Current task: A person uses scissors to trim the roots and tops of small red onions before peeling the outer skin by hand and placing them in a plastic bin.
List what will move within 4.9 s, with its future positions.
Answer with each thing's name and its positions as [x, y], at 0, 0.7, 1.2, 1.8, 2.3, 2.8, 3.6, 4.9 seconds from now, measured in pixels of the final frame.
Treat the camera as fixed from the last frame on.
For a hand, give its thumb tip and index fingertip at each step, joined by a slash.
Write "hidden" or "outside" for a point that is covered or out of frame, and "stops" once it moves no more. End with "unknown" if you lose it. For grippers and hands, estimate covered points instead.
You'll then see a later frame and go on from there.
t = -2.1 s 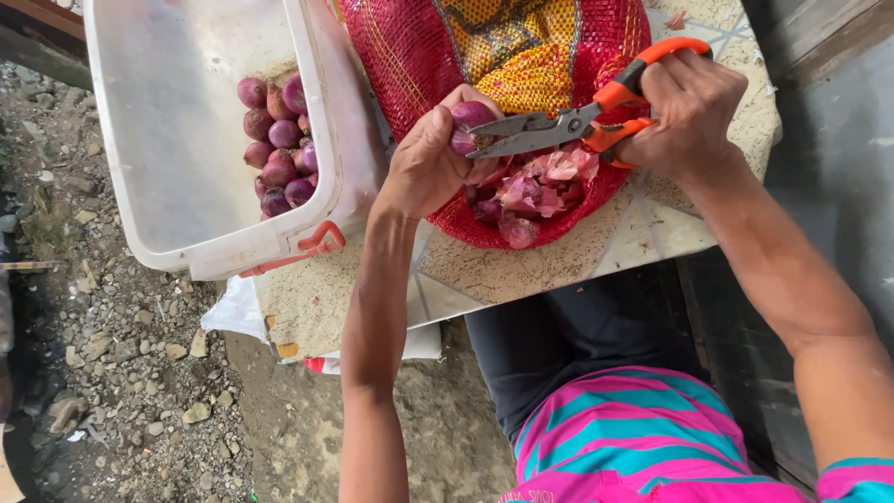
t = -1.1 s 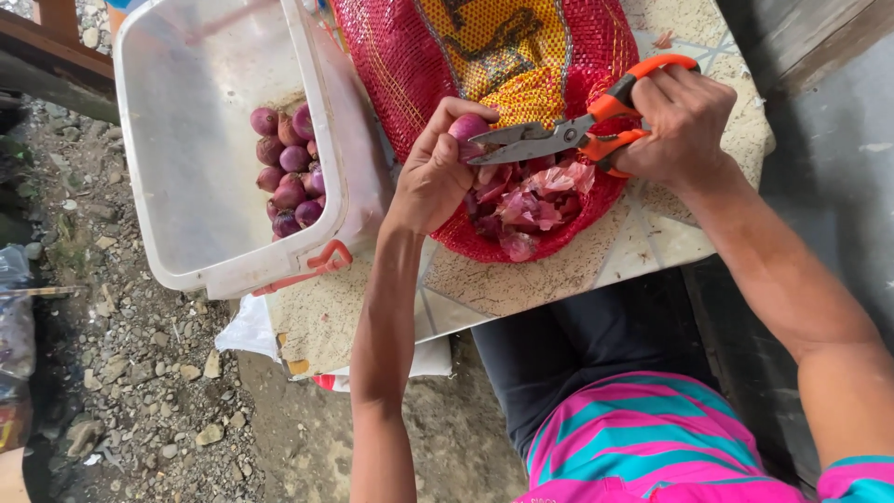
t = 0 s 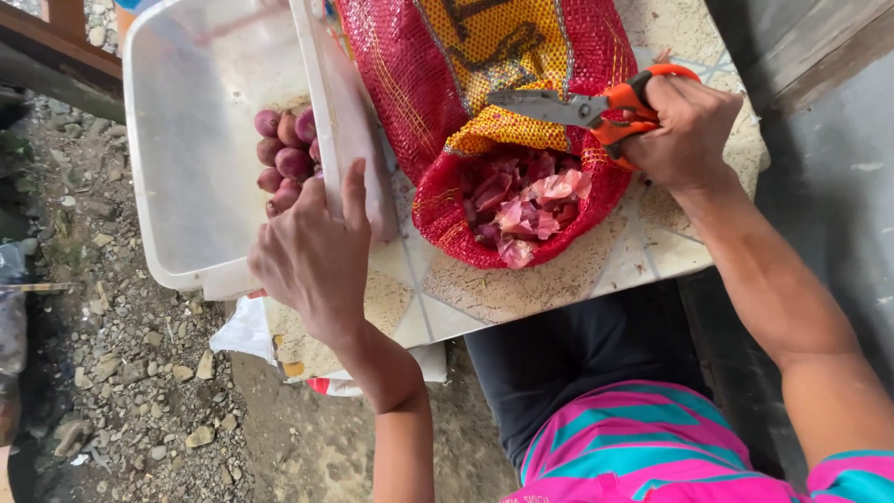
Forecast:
orange-handled scissors: [585, 110] [578, 111] [600, 114] [570, 137] [568, 147] [570, 151] [561, 150] [562, 152]
small red onion: hidden hidden [499, 153] [476, 160] [477, 171] [475, 172] [467, 168] [461, 171]
left hand: [359, 163]/[335, 233] [478, 231]/[461, 220] [508, 183]/[496, 116] [483, 182]/[477, 135] [487, 183]/[495, 141] [483, 183]/[498, 144] [493, 169]/[492, 146] [493, 166]/[493, 157]
right hand: [615, 89]/[647, 125] [613, 102]/[628, 117] [583, 130]/[629, 105] [562, 157]/[604, 119] [600, 136]/[598, 130] [561, 174]/[603, 138] [566, 159]/[591, 134] [575, 147]/[590, 137]

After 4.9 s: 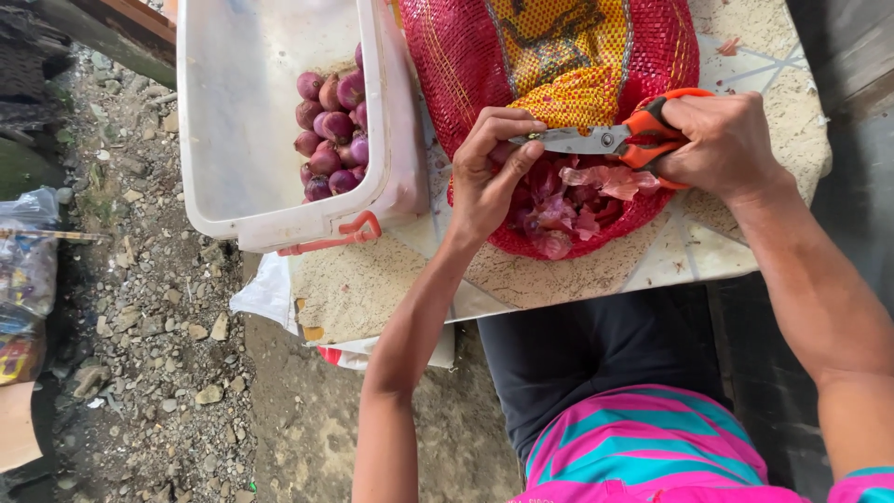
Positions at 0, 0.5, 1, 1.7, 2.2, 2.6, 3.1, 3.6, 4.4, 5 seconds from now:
orange-handled scissors: [608, 140] [650, 104] [626, 123] [616, 129] [608, 133] [609, 128] [609, 127] [612, 126] [621, 117] [612, 123]
small red onion: [506, 147] [483, 125] [519, 131] [515, 134] [513, 136] [504, 125] [502, 125] [498, 125] [493, 125] [506, 117]
left hand: [540, 144]/[541, 135] [487, 134]/[496, 105] [526, 149]/[522, 90] [541, 156]/[516, 108] [544, 158]/[509, 116] [525, 147]/[496, 109] [527, 146]/[489, 119] [526, 146]/[484, 118] [523, 138]/[478, 118] [523, 141]/[487, 97]
right hand: [623, 135]/[641, 126] [630, 127]/[689, 112] [614, 145]/[664, 119] [609, 145]/[654, 118] [612, 134]/[661, 122] [644, 96]/[687, 138] [631, 109]/[668, 121] [641, 110]/[651, 111] [616, 130]/[665, 116] [613, 128]/[653, 118]

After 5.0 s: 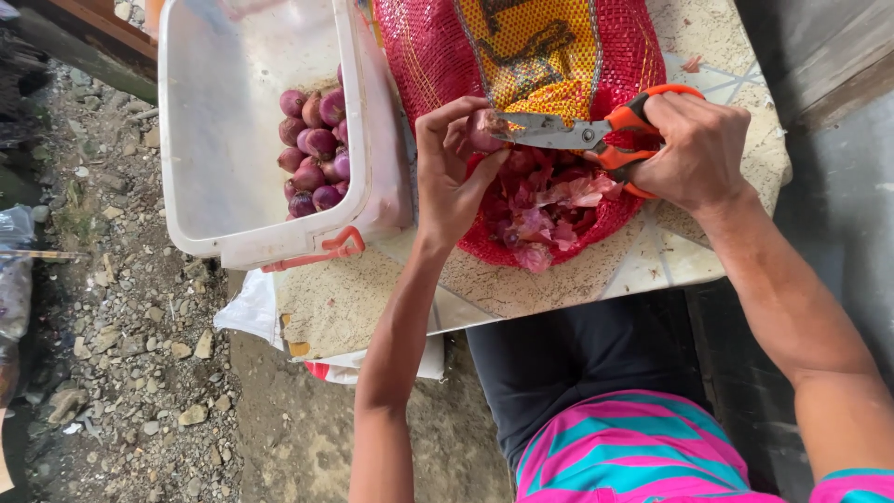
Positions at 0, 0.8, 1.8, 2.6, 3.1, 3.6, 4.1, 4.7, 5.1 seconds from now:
left hand: [503, 152]/[467, 111] [498, 144]/[462, 127] [503, 147]/[468, 138] [503, 151]/[476, 128] [498, 145]/[469, 137] stops
right hand: [590, 139]/[627, 129] [625, 104]/[653, 138] [611, 121]/[638, 145] [582, 156]/[625, 127] [612, 113]/[653, 147] [595, 128]/[624, 123] [599, 118]/[647, 145] [605, 114]/[643, 141] [586, 145]/[623, 126]

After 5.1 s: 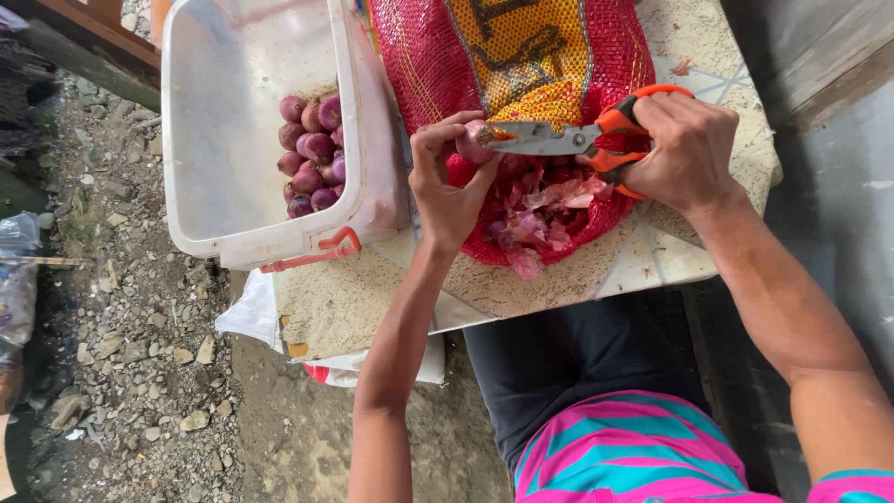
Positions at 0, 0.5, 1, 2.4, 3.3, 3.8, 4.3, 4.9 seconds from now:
orange-handled scissors: [578, 138] [579, 142] [600, 120] [609, 111] [613, 110] [608, 108] [603, 113] [613, 126]
small red onion: [476, 141] [482, 144] [333, 130] [284, 173] stops
small red onion: hidden hidden hidden hidden hidden hidden [537, 174] [532, 142]
left hand: [499, 153]/[462, 135] [505, 155]/[465, 139] [343, 131]/[316, 136] [531, 153]/[555, 129] [570, 144]/[588, 136] [541, 158]/[572, 134] [532, 202]/[543, 177] [523, 170]/[526, 159]
right hand: [580, 148]/[616, 128] [602, 117]/[635, 145] [601, 121]/[642, 129] [616, 118]/[639, 113] [630, 114]/[640, 111] [629, 112]/[639, 114] [621, 118]/[636, 122] [590, 152]/[634, 121]

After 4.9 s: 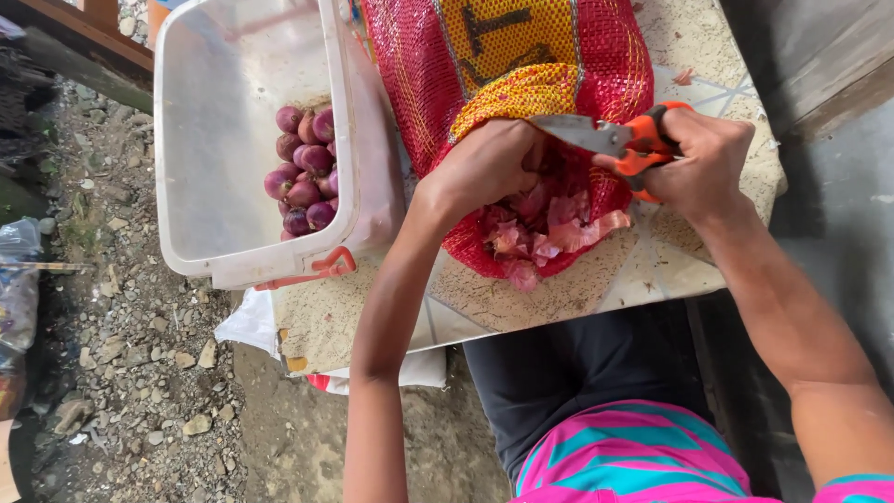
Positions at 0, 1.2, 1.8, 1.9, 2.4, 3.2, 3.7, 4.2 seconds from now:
orange-handled scissors: [615, 138] [625, 136] [630, 127] [629, 126] [626, 125] [615, 137] stops
small red onion: [532, 154] [528, 121] [541, 113] [538, 113] [520, 115] [516, 131] [514, 127] [516, 122]
left hand: [523, 182]/[525, 172] [526, 160]/[536, 101] [538, 144]/[528, 147] [537, 144]/[528, 143] [542, 148]/[549, 98] [537, 167]/[559, 109] [539, 166]/[544, 113] [554, 165]/[557, 109]
right hand: [591, 165]/[635, 133] [603, 157]/[648, 138] [600, 150]/[658, 136] [600, 149]/[655, 134] [608, 149]/[654, 130] [600, 155]/[655, 137] [622, 133]/[668, 141] [602, 145]/[667, 131]

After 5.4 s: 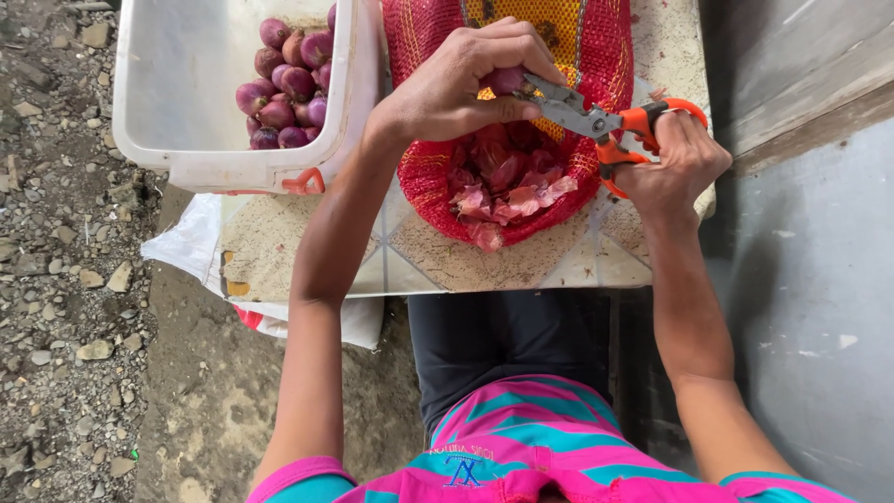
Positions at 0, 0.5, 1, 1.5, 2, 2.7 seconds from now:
small red onion: [506, 78] [513, 85] [509, 86] [508, 86] [508, 87] [521, 89]
left hand: [545, 112]/[558, 87] [552, 119]/[562, 96] [549, 120]/[559, 96] [550, 119]/[559, 96] [552, 115]/[558, 94] [557, 120]/[576, 90]
right hand: [596, 154]/[652, 141] [610, 132]/[653, 141] [606, 140]/[649, 142] [616, 133]/[642, 133] [621, 131]/[630, 128] [612, 128]/[639, 132]

